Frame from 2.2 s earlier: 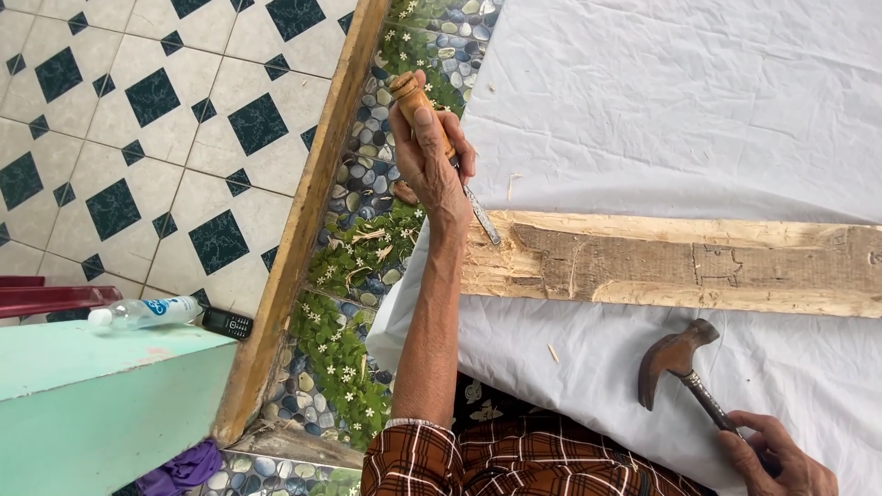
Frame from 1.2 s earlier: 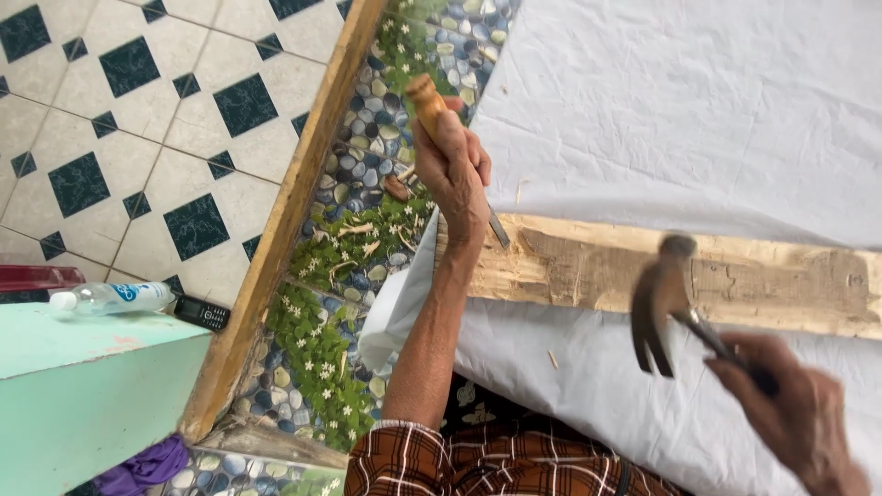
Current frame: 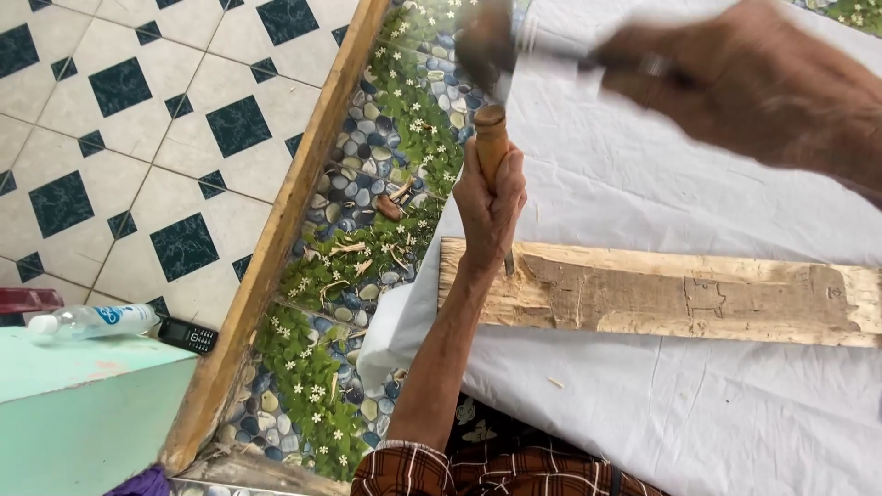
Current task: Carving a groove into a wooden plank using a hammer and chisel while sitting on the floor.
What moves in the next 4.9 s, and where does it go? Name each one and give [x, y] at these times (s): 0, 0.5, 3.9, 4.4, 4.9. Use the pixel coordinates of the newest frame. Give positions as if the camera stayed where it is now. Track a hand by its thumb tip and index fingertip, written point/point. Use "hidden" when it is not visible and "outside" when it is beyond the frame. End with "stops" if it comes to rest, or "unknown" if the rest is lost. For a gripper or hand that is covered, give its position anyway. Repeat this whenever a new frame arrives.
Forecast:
wooden-handled chisel: [499, 187] [480, 189] [404, 238] [432, 253] [480, 279]
claw hammer with black grip: [593, 61] [681, 254] [736, 471] [736, 471] [702, 451]
long wooden plank: [704, 298] [704, 298] [757, 256] [744, 232] [744, 232]
left hand: [524, 162]/[515, 147] [488, 155]/[488, 130] [426, 244]/[412, 238] [472, 256]/[454, 256] [464, 275]/[478, 231]
right hand: [625, 72]/[607, 56] [701, 272]/[694, 253] [859, 292]/[837, 294] [741, 418]/[739, 394] [651, 422]/[660, 404]

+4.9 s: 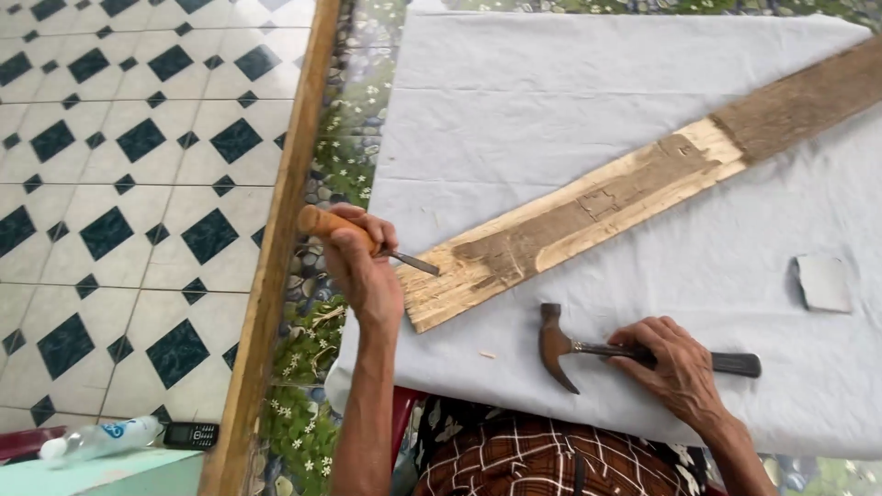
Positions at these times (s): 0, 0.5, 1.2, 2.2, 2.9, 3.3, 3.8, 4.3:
wooden-handled chisel: [367, 242] [390, 236] [390, 235] [377, 246] [390, 244] [385, 241] [392, 239] [383, 240]
claw hammer with black grip: [634, 354] [631, 351] [636, 348] [638, 334] [327, 181] [332, 180] [288, 181] [408, 172]
left hand: [342, 234]/[360, 213] [375, 229]/[389, 216] [383, 222]/[381, 210] [373, 233]/[364, 227] [387, 232]/[385, 233] [392, 232]/[389, 229] [399, 231]/[393, 227] [366, 228]/[369, 220]
right hand: [613, 362]/[615, 344] [612, 363]/[619, 344] [620, 364]/[627, 341] [639, 338]/[634, 324] [353, 189]/[333, 200] [351, 188]/[348, 192] [329, 190]/[309, 187] [430, 171]/[408, 158]

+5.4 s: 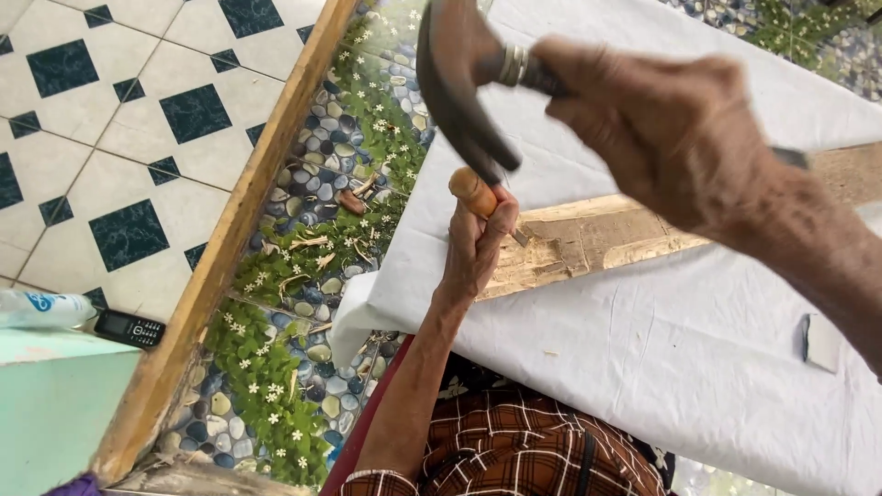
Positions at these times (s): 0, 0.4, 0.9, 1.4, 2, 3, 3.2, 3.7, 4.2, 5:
wooden-handled chisel: [491, 209] [494, 213] [473, 204] [496, 229] [493, 235] [503, 240] [501, 236] [503, 242] [483, 241] [488, 236]
claw hammer with black grip: [593, 90] [598, 172] [636, 194] [582, 136] [589, 175] [610, 135] [608, 195] [604, 203] [650, 203] [611, 199]
left hand: [512, 210]/[509, 214] [495, 206]/[491, 200] [489, 213]/[480, 189] [501, 235]/[500, 226] [505, 237]/[499, 226] [527, 252]/[517, 242] [527, 249]/[520, 241] [522, 250]/[516, 240] [503, 249]/[494, 234] [506, 247]/[501, 244]
right hand: [556, 123]/[522, 94] [551, 168]/[525, 149] [601, 200]/[577, 174] [545, 157]/[511, 127] [534, 178]/[518, 168] [562, 159]/[531, 110] [552, 201]/[517, 184] [550, 211]/[530, 197] [608, 208]/[587, 176] [557, 212]/[539, 196]

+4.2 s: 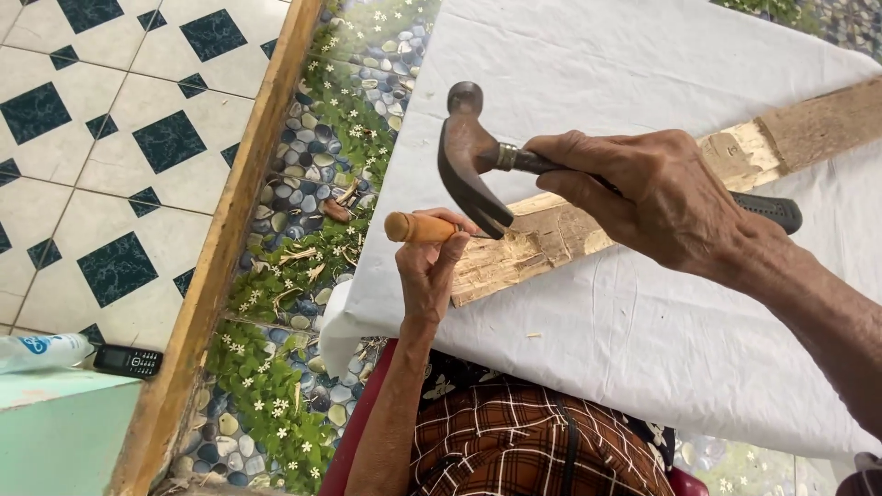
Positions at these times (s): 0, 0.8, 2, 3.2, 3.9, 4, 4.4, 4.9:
wooden-handled chisel: [446, 231] [450, 226] [437, 231] [437, 235] [433, 235] [435, 237] [434, 237] [461, 252]
claw hammer with black grip: [593, 176] [559, 177] [565, 197] [556, 213] [597, 214] [565, 209] [534, 211] [654, 318]
left hand: [466, 237]/[458, 223] [468, 235]/[465, 232] [460, 240]/[456, 231] [460, 238]/[462, 227] [450, 241]/[443, 223] [452, 243]/[450, 230] [450, 240]/[451, 230] [461, 265]/[462, 244]
right hand: [553, 187]/[530, 156] [508, 195]/[489, 181] [513, 208]/[491, 193] [496, 223]/[481, 209] [559, 220]/[538, 198] [525, 218]/[501, 193] [488, 225]/[467, 204] [633, 313]/[626, 293]

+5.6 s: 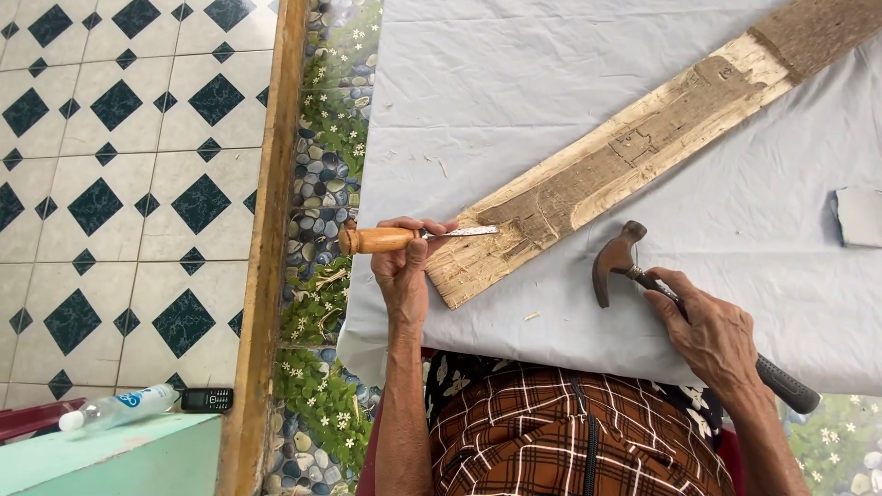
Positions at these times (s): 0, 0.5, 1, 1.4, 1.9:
wooden-handled chisel: [415, 237] [406, 238] [399, 240] [412, 241] [382, 244]
left hand: [424, 246]/[416, 227] [417, 245]/[407, 227] [413, 246]/[403, 228] [422, 249]/[414, 232] [381, 248]/[383, 231]

